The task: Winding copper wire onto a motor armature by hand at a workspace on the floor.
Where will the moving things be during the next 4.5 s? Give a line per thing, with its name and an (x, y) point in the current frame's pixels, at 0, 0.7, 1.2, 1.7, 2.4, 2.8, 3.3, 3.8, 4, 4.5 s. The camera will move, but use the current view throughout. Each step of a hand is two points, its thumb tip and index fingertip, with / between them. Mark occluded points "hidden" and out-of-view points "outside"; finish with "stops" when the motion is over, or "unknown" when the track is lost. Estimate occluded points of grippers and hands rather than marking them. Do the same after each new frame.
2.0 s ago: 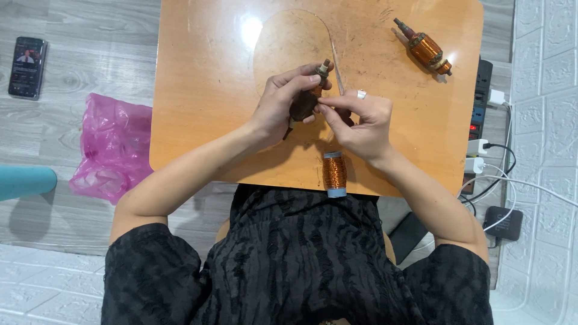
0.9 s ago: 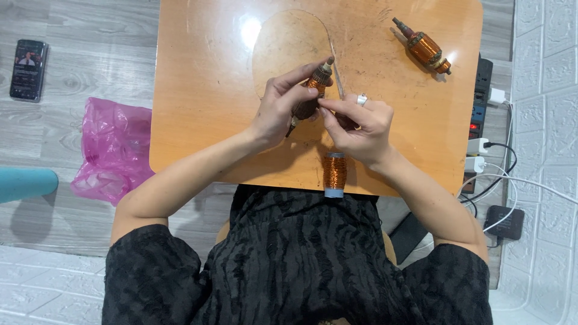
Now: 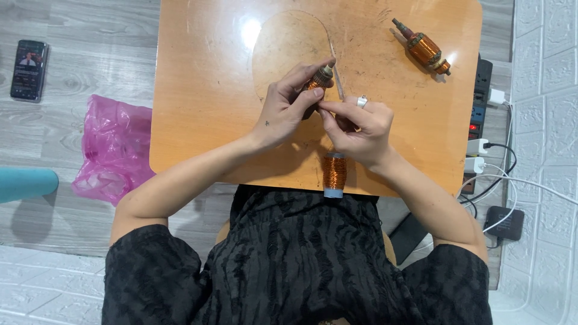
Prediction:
left hand: (321, 91)/(331, 59) (317, 91)/(327, 65) (316, 99)/(334, 74) (321, 107)/(341, 79) (318, 100)/(337, 78) (319, 100)/(338, 77) (317, 97)/(334, 68) (323, 98)/(329, 63) (323, 95)/(328, 64) (327, 96)/(326, 68)
right hand: (325, 112)/(321, 107) (334, 107)/(332, 104) (336, 98)/(334, 96) (341, 96)/(342, 94) (339, 102)/(343, 98) (330, 109)/(338, 107) (352, 91)/(359, 90) (384, 60)/(391, 63) (377, 63)/(384, 66) (370, 69)/(377, 68)

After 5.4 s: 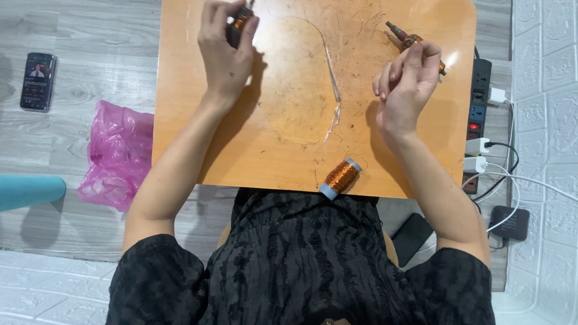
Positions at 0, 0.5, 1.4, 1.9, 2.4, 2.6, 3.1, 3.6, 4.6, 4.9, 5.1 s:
slim motor armature partly wound with copper wire: (238, 25) (159, 12) (289, 55) (295, 78) (293, 72) (289, 58) (286, 59) (294, 72) (301, 73) stops
left hand: (258, 16)/(248, 1) outside (306, 53)/(301, 36) (320, 72)/(327, 57) (322, 70)/(324, 48) (308, 54)/(298, 26) (304, 54)/(293, 47) (316, 66)/(310, 65) (313, 86)/(313, 52) (317, 82)/(318, 55) (312, 79)/(321, 58)
right hand: (419, 48)/(414, 46) (440, 49)/(424, 54) (370, 76)/(376, 63) (325, 96)/(339, 79) (357, 78)/(363, 65) (362, 83)/(352, 76) (357, 89)/(350, 89) (313, 88)/(335, 60) (324, 83)/(325, 83) (316, 96)/(317, 97) (315, 99)/(316, 100)

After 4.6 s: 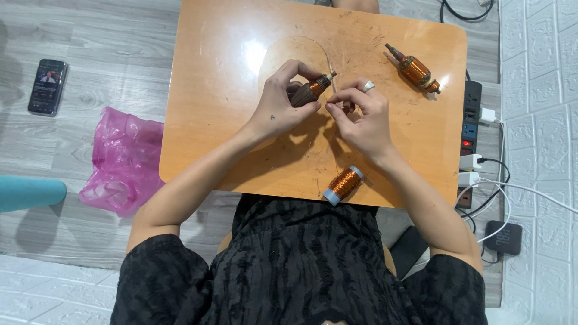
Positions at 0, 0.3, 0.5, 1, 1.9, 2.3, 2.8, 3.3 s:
slim motor armature partly wound with copper wire: (307, 92) (305, 92) (308, 93) (309, 91) (317, 108) (314, 111) (313, 104) (308, 98)
left hand: (317, 103)/(318, 74) (322, 100)/(323, 76) (317, 98)/(326, 79) (320, 103)/(319, 80) (329, 122)/(336, 99) (316, 121)/(322, 100) (317, 114)/(324, 94) (313, 105)/(318, 95)
right hand: (328, 101)/(329, 101) (320, 113)/(321, 113) (320, 115)/(321, 116) (330, 117)/(326, 116) (342, 92)/(339, 92) (334, 96)/(338, 96) (333, 102)/(340, 105) (337, 111)/(335, 111)

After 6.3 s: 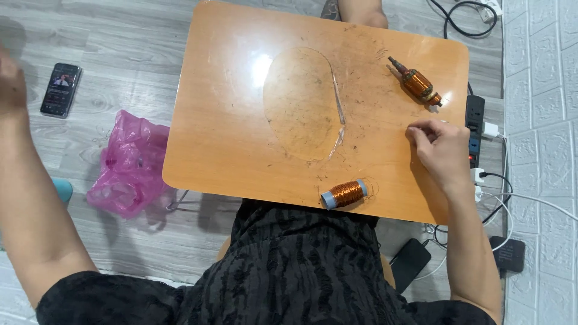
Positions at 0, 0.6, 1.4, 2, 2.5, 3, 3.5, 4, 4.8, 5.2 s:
slim motor armature partly wound with copper wire: hidden (289, 45) (317, 64) (313, 69) (310, 69) (312, 72) (323, 95) (320, 86) (324, 81) (329, 96)
right hand: (415, 132)/(411, 129) (352, 90)/(353, 69) (343, 75)/(331, 78) (338, 87)/(327, 91) (315, 110)/(307, 116) (333, 100)/(322, 104) (345, 79)/(339, 82) (334, 90)/(333, 86) (341, 90)/(337, 88) (347, 83)/(346, 82)

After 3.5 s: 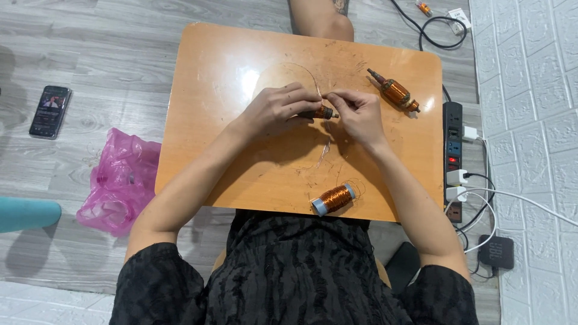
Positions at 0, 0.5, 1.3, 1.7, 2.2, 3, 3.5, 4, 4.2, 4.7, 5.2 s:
slim motor armature partly wound with copper wire: (309, 111) (305, 103) (309, 99) (314, 112) (308, 94) (314, 111) (305, 93) (313, 112) (313, 109) (309, 99) (309, 98)
left hand: (317, 113)/(318, 105) (310, 99)/(312, 91) (313, 104)/(315, 83) (318, 110)/(320, 100) (313, 96)/(311, 83) (318, 109)/(319, 101) (311, 95)/(309, 80) (318, 110)/(320, 102) (316, 106)/(317, 101) (313, 96)/(310, 88) (314, 103)/(312, 83)
right hand: (328, 96)/(323, 99) (319, 106)/(317, 102) (325, 106)/(321, 104) (330, 99)/(329, 99) (320, 111)/(318, 110) (325, 103)/(325, 100) (323, 110)/(319, 109) (329, 98)/(327, 96) (327, 101)/(325, 100) (321, 111)/(317, 109) (325, 108)/(323, 105)

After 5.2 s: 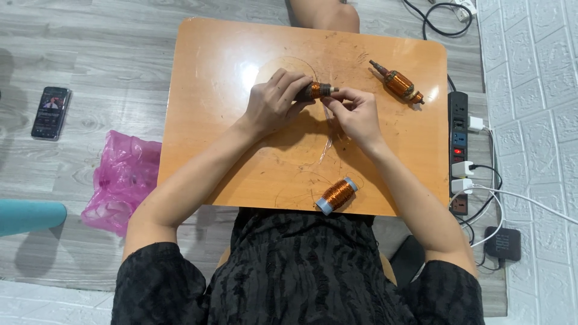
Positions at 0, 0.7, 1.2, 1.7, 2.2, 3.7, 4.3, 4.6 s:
slim motor armature partly wound with copper wire: (308, 91) (311, 96) (311, 102) (306, 86) (313, 102) (307, 84) (313, 102) (310, 94)
left hand: (313, 96)/(310, 76) (310, 92)/(313, 85) (313, 100)/(315, 90) (309, 86)/(309, 78) (313, 104)/(322, 89) (310, 91)/(309, 71) (319, 100)/(320, 96) (312, 88)/(314, 85)
right hand: (325, 101)/(323, 98) (323, 100)/(321, 99) (329, 99)/(325, 99) (318, 104)/(311, 105) (331, 94)/(327, 100) (323, 105)/(316, 104) (328, 95)/(326, 100) (323, 102)/(319, 104)

